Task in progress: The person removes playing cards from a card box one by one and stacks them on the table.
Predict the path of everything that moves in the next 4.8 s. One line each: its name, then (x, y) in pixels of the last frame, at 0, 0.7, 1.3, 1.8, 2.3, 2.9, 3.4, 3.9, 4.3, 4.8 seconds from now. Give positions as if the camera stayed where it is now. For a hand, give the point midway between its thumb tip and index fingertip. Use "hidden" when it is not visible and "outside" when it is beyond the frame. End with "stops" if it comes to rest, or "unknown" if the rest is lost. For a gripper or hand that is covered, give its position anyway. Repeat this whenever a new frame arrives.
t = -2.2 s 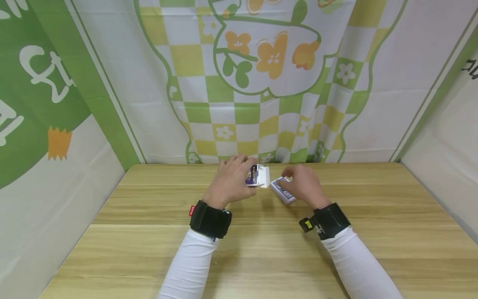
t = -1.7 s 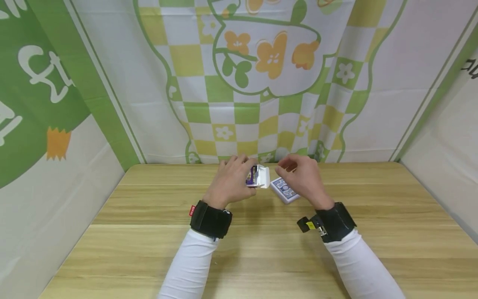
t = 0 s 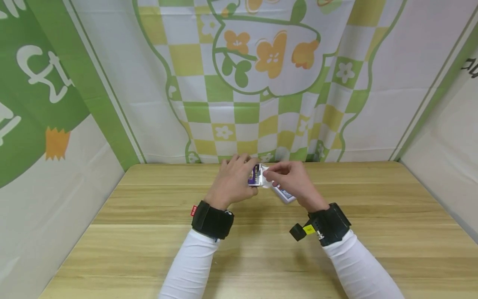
right hand: (259, 173) (259, 174) (260, 175) (262, 173) (265, 171) (267, 171) (268, 169) (269, 167) (262, 174) (259, 179)

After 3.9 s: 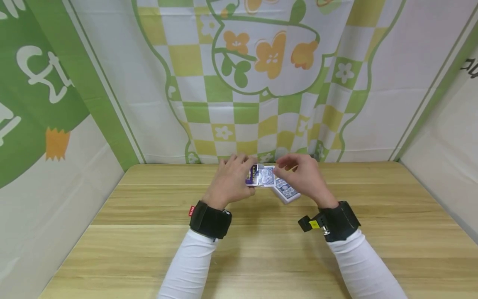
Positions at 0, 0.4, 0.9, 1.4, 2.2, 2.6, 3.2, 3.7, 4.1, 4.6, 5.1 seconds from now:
blue-backed playing card: (265, 176) (266, 176) (267, 178) (269, 180) (268, 180) (271, 179) (279, 177) (285, 170) (288, 171) (286, 175) (284, 179)
right hand: (269, 168) (262, 174) (258, 179) (259, 180) (263, 181) (267, 180) (275, 178) (281, 174) (282, 175) (281, 181) (279, 184)

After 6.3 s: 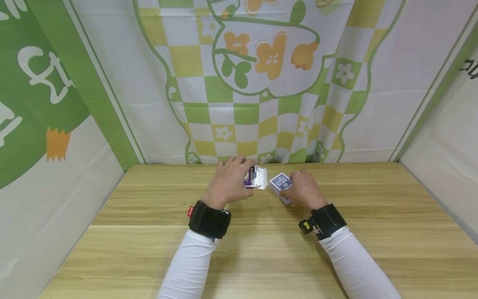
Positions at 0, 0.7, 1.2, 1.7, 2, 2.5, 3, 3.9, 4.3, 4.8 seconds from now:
blue-backed playing card: (282, 183) (282, 184) (282, 185) (282, 185) (282, 185) (282, 185) (282, 185) (283, 185) (283, 187) (285, 194)
right hand: (278, 190) (278, 191) (278, 192) (278, 192) (278, 193) (278, 193) (278, 193) (277, 184) (275, 180) (272, 174)

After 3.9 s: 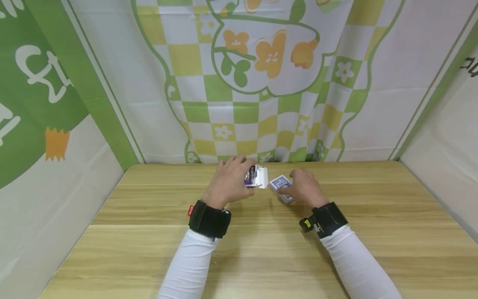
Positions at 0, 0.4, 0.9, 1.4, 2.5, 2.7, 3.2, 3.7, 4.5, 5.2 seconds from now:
right hand: (277, 183) (275, 179) (272, 173) (266, 167) (255, 177) (255, 178) (255, 178) (255, 179) (258, 176) (262, 174)

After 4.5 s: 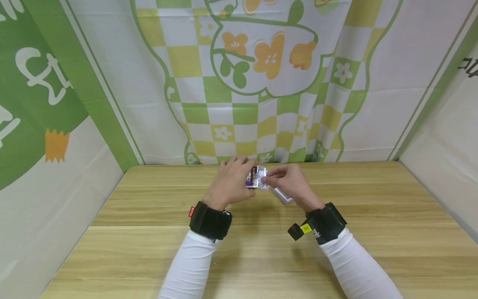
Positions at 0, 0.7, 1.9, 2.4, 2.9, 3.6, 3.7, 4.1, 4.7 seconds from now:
blue-backed playing card: (262, 177) (262, 176) (260, 174) (262, 175) (263, 177) (268, 180) (268, 180) (269, 181) (270, 183)
right hand: (258, 177) (262, 175) (264, 173) (267, 165) (262, 171) (260, 179) (260, 179) (260, 180) (261, 183)

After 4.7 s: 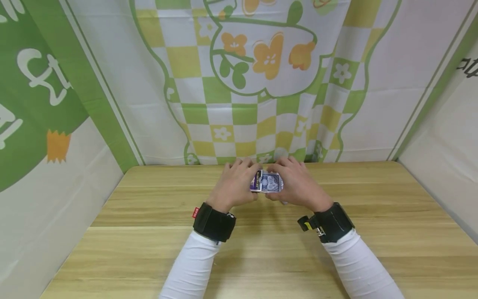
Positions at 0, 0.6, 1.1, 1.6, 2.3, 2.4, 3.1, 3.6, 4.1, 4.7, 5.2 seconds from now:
blue-backed playing card: (270, 183) (270, 183) (272, 182) (275, 181) (281, 178) (282, 178) (287, 172) (286, 170) (285, 173) stops
right hand: (260, 183) (264, 184) (268, 183) (269, 183) (276, 180) (277, 179) (282, 175) (280, 174) (278, 177) (277, 175) (273, 177)

